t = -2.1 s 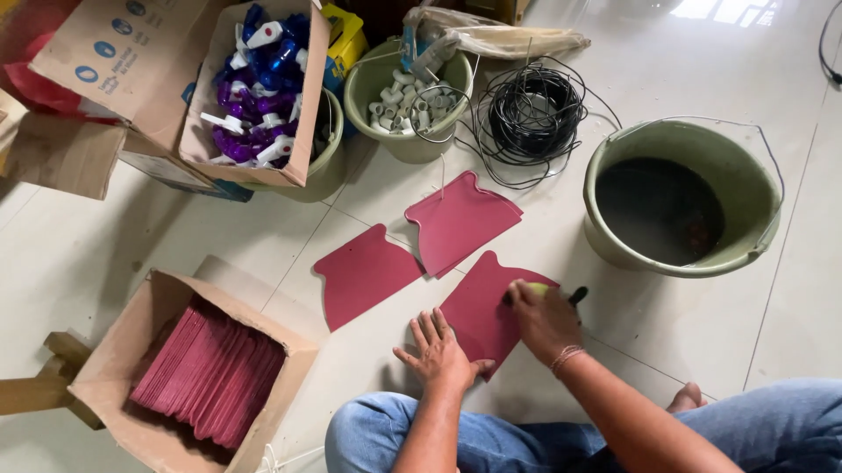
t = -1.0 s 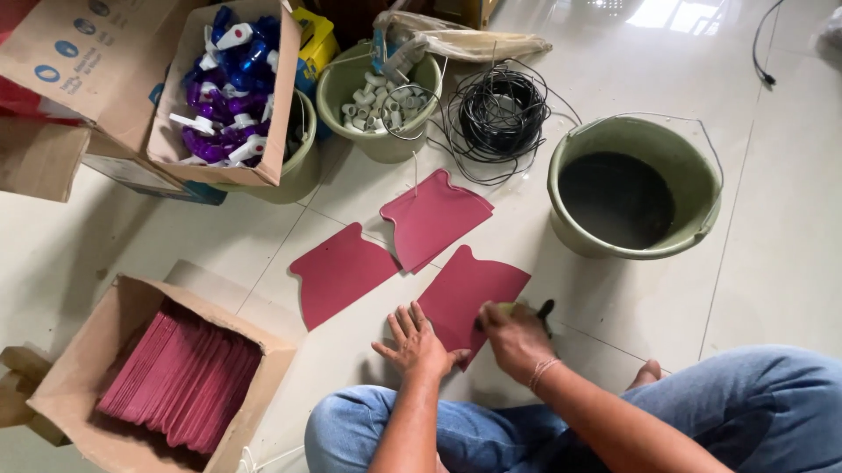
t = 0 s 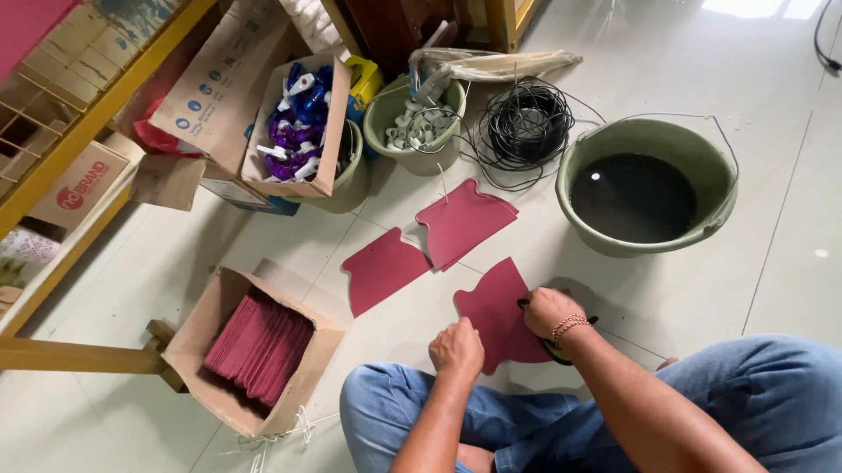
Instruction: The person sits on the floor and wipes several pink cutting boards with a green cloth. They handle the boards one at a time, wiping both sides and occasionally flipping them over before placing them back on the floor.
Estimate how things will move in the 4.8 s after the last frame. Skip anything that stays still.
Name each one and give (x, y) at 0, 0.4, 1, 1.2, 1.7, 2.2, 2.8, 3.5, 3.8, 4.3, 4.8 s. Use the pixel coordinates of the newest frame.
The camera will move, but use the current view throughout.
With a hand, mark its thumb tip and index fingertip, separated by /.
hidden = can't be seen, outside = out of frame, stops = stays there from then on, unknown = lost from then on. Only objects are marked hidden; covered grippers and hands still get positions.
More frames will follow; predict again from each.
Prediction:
pink cutting board: (501, 315) (499, 320) (505, 328) (494, 315) (467, 294) (466, 296) (467, 296) (469, 300) (476, 287) (479, 291) (476, 297)
green cloth with black trim: (554, 336) (552, 330) (544, 322) (543, 311) (492, 320) (532, 305) (512, 300) (512, 264) (469, 289) (468, 278) (549, 255)
left hand: (476, 327)/(470, 332) (482, 346)/(463, 312) (487, 352)/(469, 299) (473, 356)/(456, 301) (460, 349)/(432, 305) (466, 347)/(434, 302) (464, 345)/(435, 302) (468, 345)/(435, 302) (449, 342)/(439, 311) (445, 345)/(434, 304) (472, 344)/(441, 297)
right hand: (531, 308)/(530, 310) (528, 294)/(527, 286) (516, 287)/(513, 276) (520, 275)/(521, 263) (483, 344)/(469, 332) (513, 318)/(499, 300) (500, 319)/(488, 305) (499, 277)/(487, 264) (451, 312)/(445, 293) (449, 305)/(446, 284) (534, 270)/(534, 257)

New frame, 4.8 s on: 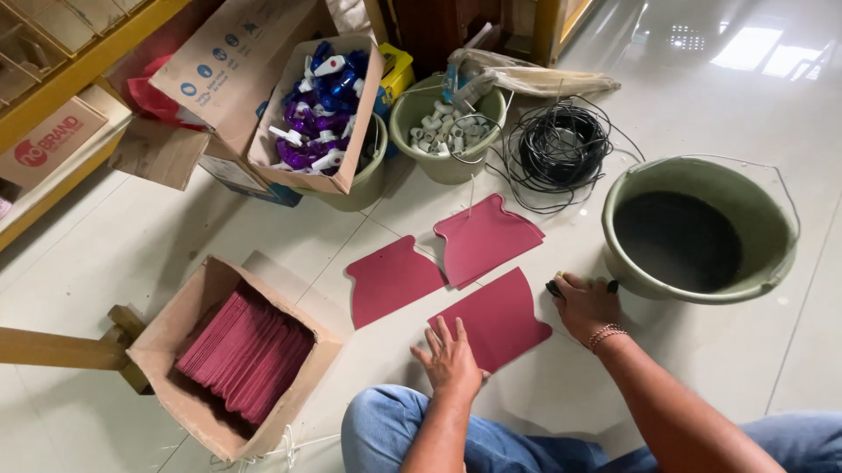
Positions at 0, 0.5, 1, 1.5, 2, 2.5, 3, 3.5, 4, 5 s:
pink cutting board: (496, 322) (500, 323) (493, 303) (503, 344) (505, 347) (502, 350) (515, 337) (505, 354) stops
green cloth with black trim: (575, 285) (581, 327) (556, 281) (530, 306) (516, 283) (520, 294) (503, 314) (509, 302) (517, 285) (517, 303)
left hand: (488, 373)/(457, 318) (496, 373)/(486, 338) (448, 305)/(455, 306) (476, 345)/(457, 325) (474, 347)/(466, 337) (468, 344)/(465, 342) (463, 340)/(464, 340) (459, 339)/(467, 340) (458, 343)/(468, 343) (469, 350)/(463, 341)
right hand: (558, 299)/(558, 285) (579, 306)/(567, 304) (561, 257)/(558, 231) (519, 326)/(509, 306) (508, 304)/(493, 288) (507, 319)/(493, 296) (492, 341)/(479, 323) (498, 326)/(480, 309) (508, 303)/(494, 294) (508, 328)/(492, 304)

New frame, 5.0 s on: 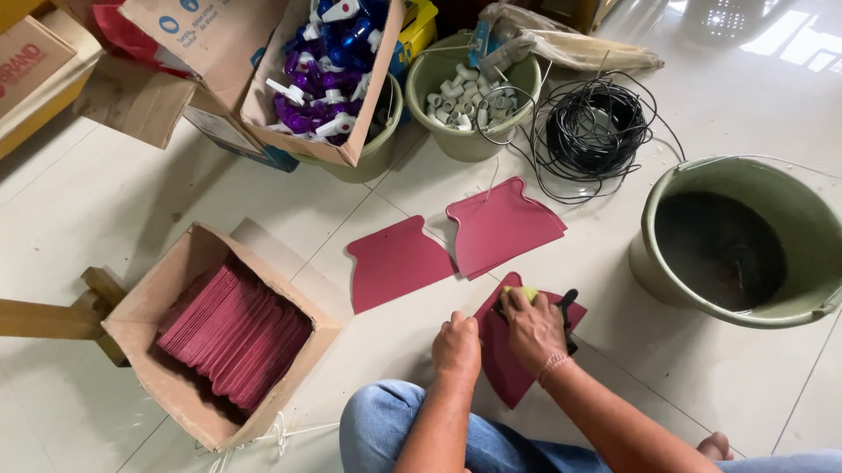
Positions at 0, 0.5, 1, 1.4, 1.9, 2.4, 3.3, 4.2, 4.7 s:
pink cutting board: (510, 344) (511, 344) (525, 336) (530, 336) (515, 350) (515, 356) (512, 354) (516, 337) (519, 339)
green cloth with black trim: (531, 298) (523, 311) (502, 302) (500, 304) (511, 291) (553, 301) (565, 327) (564, 325) (590, 319)
right hand: (520, 325)/(503, 298) (513, 340)/(496, 313) (503, 332)/(482, 312) (493, 333)/(474, 315) (501, 316)/(482, 297) (538, 319)/(534, 295) (551, 344)/(539, 314) (543, 339)/(531, 320) (557, 326)/(551, 310)

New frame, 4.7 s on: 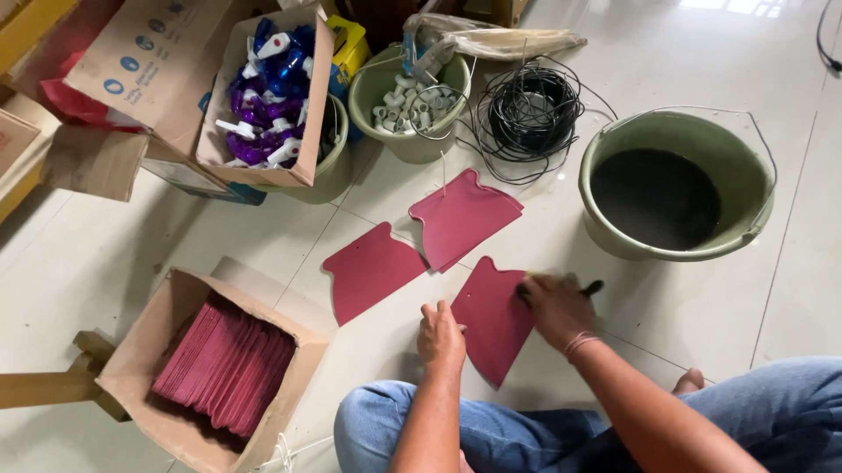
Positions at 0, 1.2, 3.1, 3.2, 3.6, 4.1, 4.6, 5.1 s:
pink cutting board: (496, 318) (476, 311) (464, 317) (464, 321) (494, 301) (507, 299) (495, 254) (486, 200)
green cloth with black trim: (555, 285) (504, 317) (573, 262) stops
left hand: (462, 325)/(447, 316) (463, 351)/(445, 318) (474, 353)/(427, 314) (476, 350)/(422, 316) (477, 327)/(454, 290) (450, 278)/(443, 279) (442, 258)/(438, 258) (418, 263)/(424, 248)
right hand: (529, 299)/(522, 286) (490, 345)/(481, 333) (527, 338)/(503, 323) (508, 324)/(507, 328) (525, 282)/(525, 284) (534, 267)/(561, 219) (530, 262)/(531, 262) (503, 225)/(516, 234)

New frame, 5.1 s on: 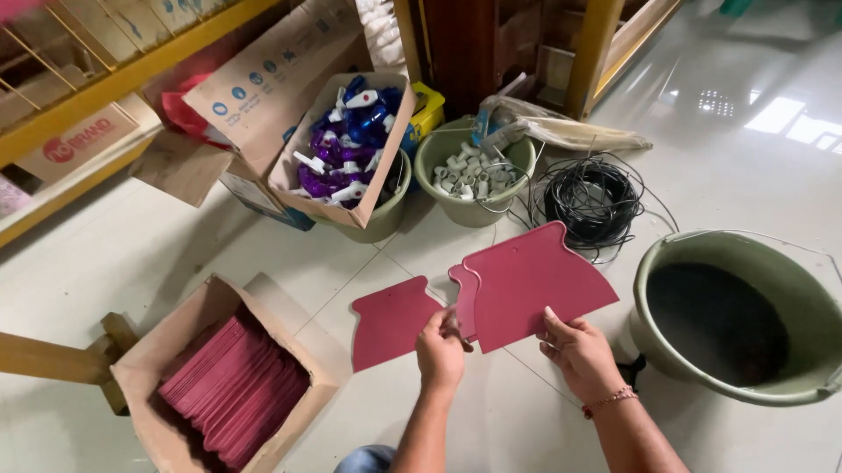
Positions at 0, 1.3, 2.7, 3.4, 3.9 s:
pink cutting board: (535, 284) (508, 254) (501, 290) stops
pink cutting board: (395, 321) (395, 321) (395, 321) (424, 360) (483, 416)
green cloth with black trim: (629, 371) (629, 371) (629, 371) (577, 368) (564, 396)
left hand: (449, 328)/(458, 314) (477, 327)/(468, 308) (478, 352)/(455, 313) (420, 378)/(409, 363) (462, 416)/(439, 375)
right hand: (546, 311)/(557, 323) (524, 272)/(522, 283) (556, 323)/(561, 297) (570, 389)/(565, 360) (567, 377)/(559, 347)

